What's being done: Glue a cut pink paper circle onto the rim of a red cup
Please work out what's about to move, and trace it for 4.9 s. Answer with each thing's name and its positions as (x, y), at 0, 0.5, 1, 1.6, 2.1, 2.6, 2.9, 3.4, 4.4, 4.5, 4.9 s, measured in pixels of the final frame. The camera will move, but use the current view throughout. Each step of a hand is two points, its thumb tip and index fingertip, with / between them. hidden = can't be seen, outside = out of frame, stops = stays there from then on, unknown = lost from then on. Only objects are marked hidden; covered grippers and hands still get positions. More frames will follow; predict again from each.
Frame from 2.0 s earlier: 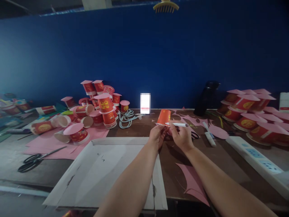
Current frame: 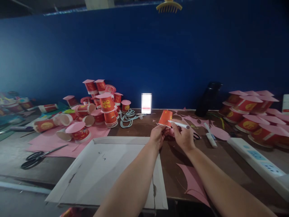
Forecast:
left hand: (166, 126)/(166, 125) (167, 126)/(166, 126) (168, 126)/(167, 126) (169, 125)/(168, 127) (169, 126)/(169, 128) stops

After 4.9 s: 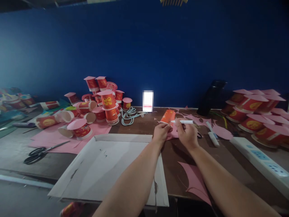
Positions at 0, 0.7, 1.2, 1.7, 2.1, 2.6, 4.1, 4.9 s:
left hand: (172, 125)/(172, 127) (170, 122)/(170, 126) (170, 123)/(170, 126) (172, 123)/(170, 127) (171, 123)/(170, 127) (168, 122)/(169, 125) (166, 123)/(167, 124) (165, 123)/(167, 123)

